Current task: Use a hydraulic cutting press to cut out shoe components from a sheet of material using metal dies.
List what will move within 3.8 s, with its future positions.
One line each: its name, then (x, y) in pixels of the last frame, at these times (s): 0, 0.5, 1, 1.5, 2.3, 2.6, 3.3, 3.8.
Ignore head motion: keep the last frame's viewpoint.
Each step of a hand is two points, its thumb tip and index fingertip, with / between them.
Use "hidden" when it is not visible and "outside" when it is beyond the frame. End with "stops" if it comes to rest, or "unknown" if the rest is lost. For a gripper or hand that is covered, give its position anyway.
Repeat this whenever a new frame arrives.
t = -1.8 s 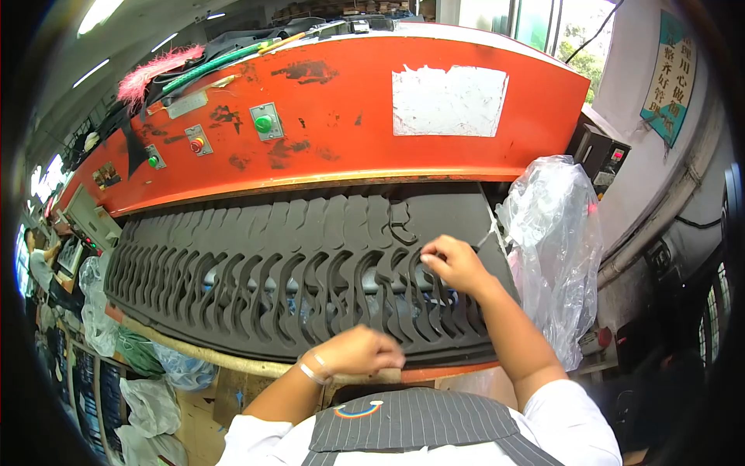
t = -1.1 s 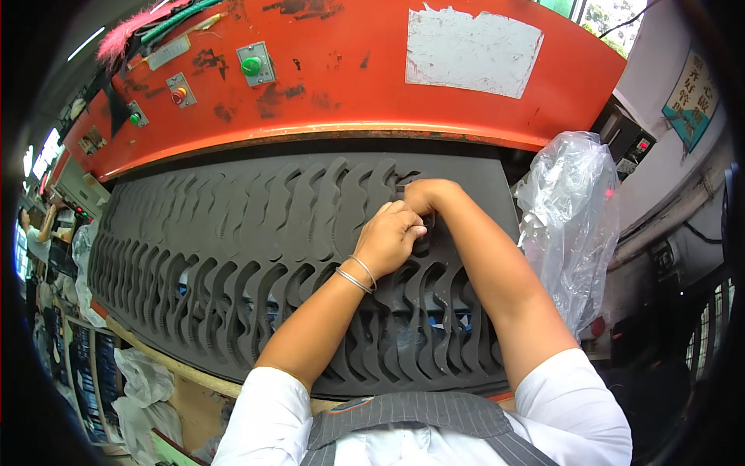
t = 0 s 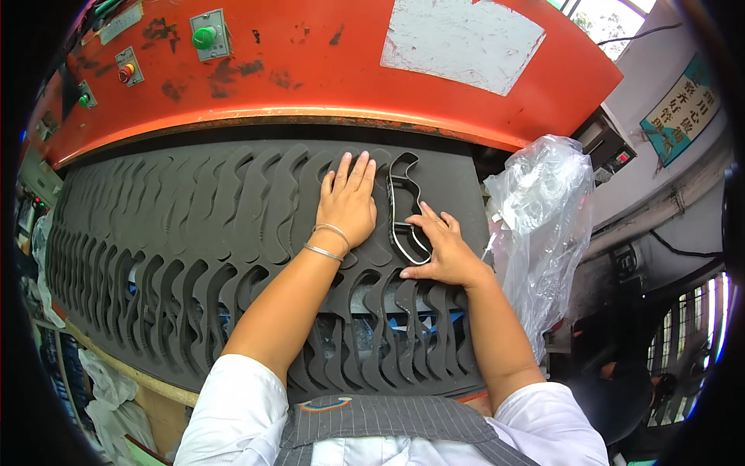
curved metal cutting die: (406, 207) (400, 214) hidden hidden hidden hidden (450, 202) (409, 190)
large dark gray foam sheet stack: (265, 254) (244, 264) (192, 243) (192, 243) (233, 239) (247, 230) (247, 227) (258, 247)
left hand: (367, 199)/(371, 161) (371, 199)/(369, 167) (107, 167)/(94, 157) (86, 194)/(86, 180) (285, 365)/(293, 338) (300, 345)/(297, 326) (307, 405)/(303, 383) (416, 250)/(410, 242)
right hand: (405, 277)/(411, 222) (402, 264)/(406, 210) (249, 212)/(248, 166) (163, 135)/(170, 118) (289, 342)/(310, 327) (309, 342)/(314, 327) (405, 355)/(395, 330) (409, 229)/(408, 213)

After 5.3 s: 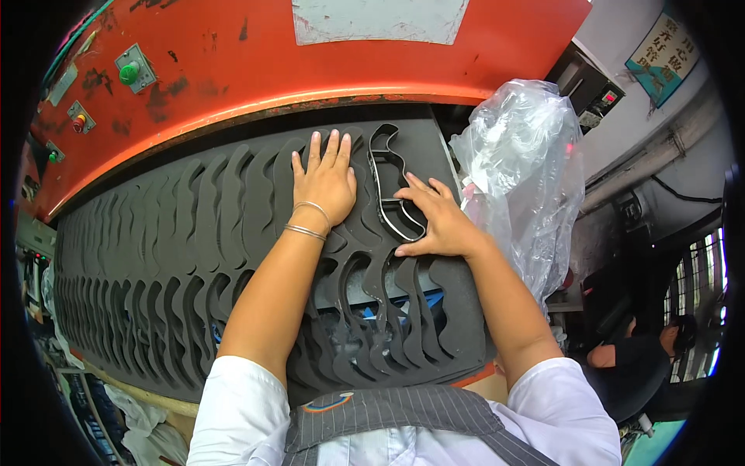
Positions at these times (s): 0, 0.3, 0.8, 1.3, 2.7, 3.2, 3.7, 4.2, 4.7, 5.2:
curved metal cutting die: (393, 184) (391, 185) (380, 196) (380, 196) (380, 196) (380, 196) (380, 196) (387, 212) (381, 218) (410, 169)
large dark gray foam sheet stack: (256, 262) (256, 262) (256, 262) (256, 262) (242, 248) (248, 276) (240, 276) stops
left hand: (346, 172)/(346, 140) (347, 171)/(344, 140) (207, 217)/(211, 192) unknown
right hand: (401, 256)/(399, 196) (396, 251)/(397, 199) (362, 232)/(384, 154) (59, 204)/(61, 177) (297, 408)/(300, 392) (316, 406)/(316, 397) (400, 278)/(396, 269) (403, 262)/(404, 261) (396, 273)/(401, 274) (449, 163)/(449, 177)

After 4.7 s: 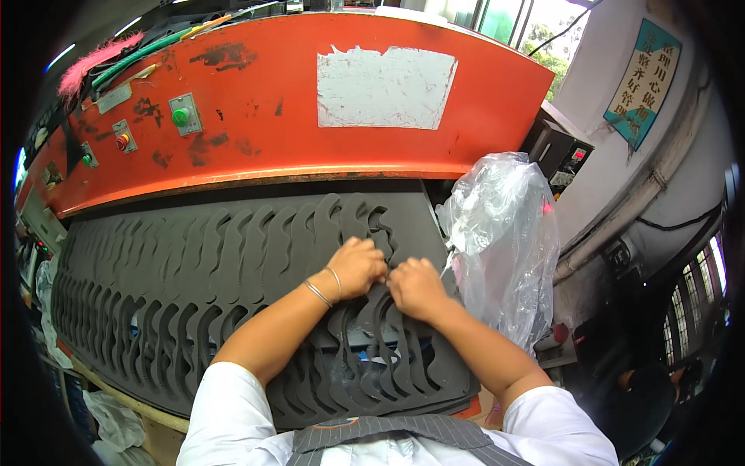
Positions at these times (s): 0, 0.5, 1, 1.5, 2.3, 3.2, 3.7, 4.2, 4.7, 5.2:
curved metal cutting die: (381, 242) (402, 198) (375, 246) (530, 289) (524, 279) (417, 223) (407, 222) hidden hidden hidden
large dark gray foam sheet stack: (250, 297) (250, 297) (250, 297) (250, 297) (250, 297) (250, 297) (249, 297) (210, 284) stops
curved gray foam piece: hidden hidden (380, 244) (463, 236) hidden (504, 292) stops
left hand: (379, 277)/(379, 276) (387, 261)/(370, 235) (397, 228)/(400, 218) (497, 270)/(507, 238) (505, 263)/(495, 257) (388, 241)/(397, 217) (374, 235)/(378, 204) (99, 214)/(92, 208) (74, 227)/(71, 214) (219, 339)/(229, 338)
right hand: (393, 281)/(397, 284) (426, 182)/(429, 194) (422, 317)/(435, 270) (529, 346)/(526, 327) (532, 333)/(548, 295) (423, 269)/(430, 235) (413, 259)/(422, 217) (194, 252)/(197, 220) (112, 196)/(114, 181) (86, 297)/(104, 289)

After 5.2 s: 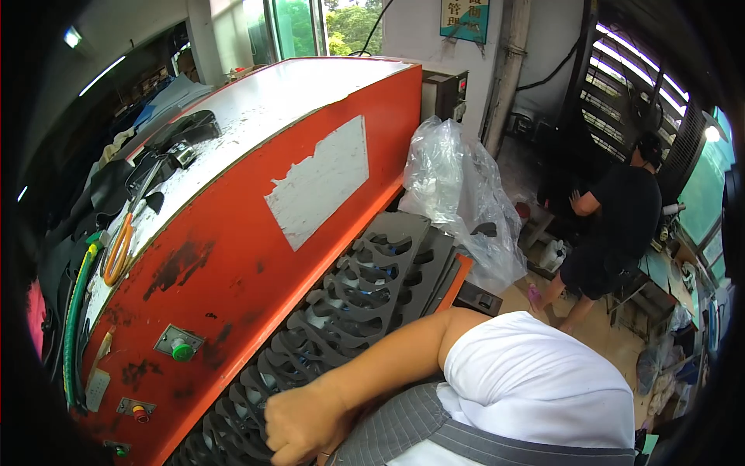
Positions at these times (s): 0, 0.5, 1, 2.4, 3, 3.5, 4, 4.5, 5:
large dark gray foam sheet stack: (314, 332) (346, 375) (367, 379) (300, 389) stops
green-handled hammer: (77, 309) (77, 309) (77, 309) (77, 309) (77, 309) (77, 309) (77, 309) (77, 309) (90, 300)
left hand: (367, 412)/(369, 407) (392, 398)/(377, 394) (422, 385)/(407, 391) (415, 261)/(418, 257) (416, 265)/(418, 263) (420, 272)/(422, 269) (428, 272)/(428, 268) (389, 390)/(380, 388) outside
right hand: outside/(303, 454) outside (437, 409)/(427, 402) (431, 263)/(430, 263) (430, 260)/(432, 259) (431, 267)/(435, 265) (437, 270)/(437, 266) (414, 268)/(407, 264) (62, 368)/(58, 328)

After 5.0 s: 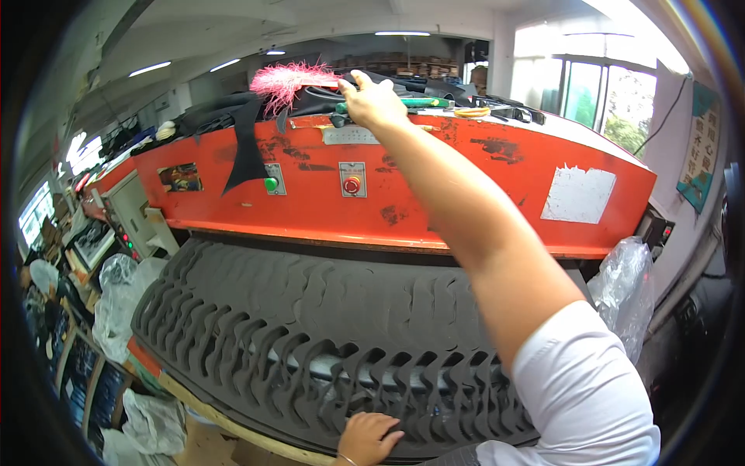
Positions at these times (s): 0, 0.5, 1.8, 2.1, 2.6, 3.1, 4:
curved metal cutting die: (576, 304) (576, 304) (576, 304) (576, 304) (576, 304) (564, 299) (657, 285)
green-handled hammer: (402, 104) (398, 84) (612, 348) (640, 291) (617, 149) stops
left hand: (400, 432)/(395, 423) (386, 428)/(383, 420) (550, 394)/(547, 390) (549, 395)/(546, 391) (548, 397)/(546, 390) (582, 334)/(579, 329) (589, 327)/(585, 315)
right hand: (340, 84)/(363, 77) (376, 70)/(377, 74) (615, 366)/(612, 379) (645, 317)/(636, 328) (621, 158)/(613, 158) (560, 311)/(565, 303) (658, 287)/(655, 272)

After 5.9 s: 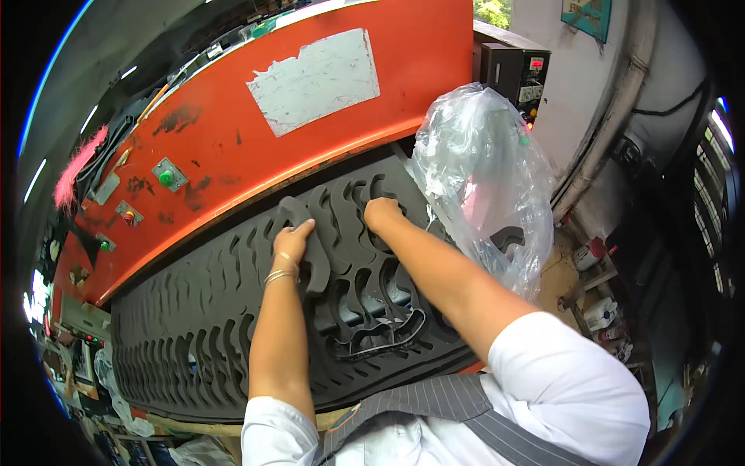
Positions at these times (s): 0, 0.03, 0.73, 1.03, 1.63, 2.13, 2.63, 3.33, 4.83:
bundle of curved gray foam pieces: (310, 245) (306, 244) (321, 232) (323, 235) (323, 249) (344, 229) (346, 230) (309, 299) (526, 162)
curved gray foam piece: (384, 216) (378, 216) (464, 152) hidden hidden hidden hidden hidden hidden
stack of curved gray foam pieces: hidden hidden (362, 227) (364, 224) (383, 203) (388, 168) hidden hidden hidden
stack of curved gray foam pieces: hidden hidden hidden hidden hidden hidden hidden (337, 220) (482, 247)
left hand: (301, 223)/(290, 230) (306, 222)/(288, 231) (332, 221)/(321, 230) (333, 223)/(322, 231) (337, 239)/(310, 217) (354, 218)/(336, 220) (348, 208)/(336, 217) (300, 288)/(289, 279) (523, 172)/(521, 167)
right hand: (371, 213)/(373, 208) (366, 216)/(370, 208) (468, 129)/(471, 130) (352, 214)/(363, 201) (368, 193)/(389, 173) (380, 164)/(385, 138) (410, 164)/(412, 158) (322, 221)/(338, 209) (494, 250)/(491, 236)

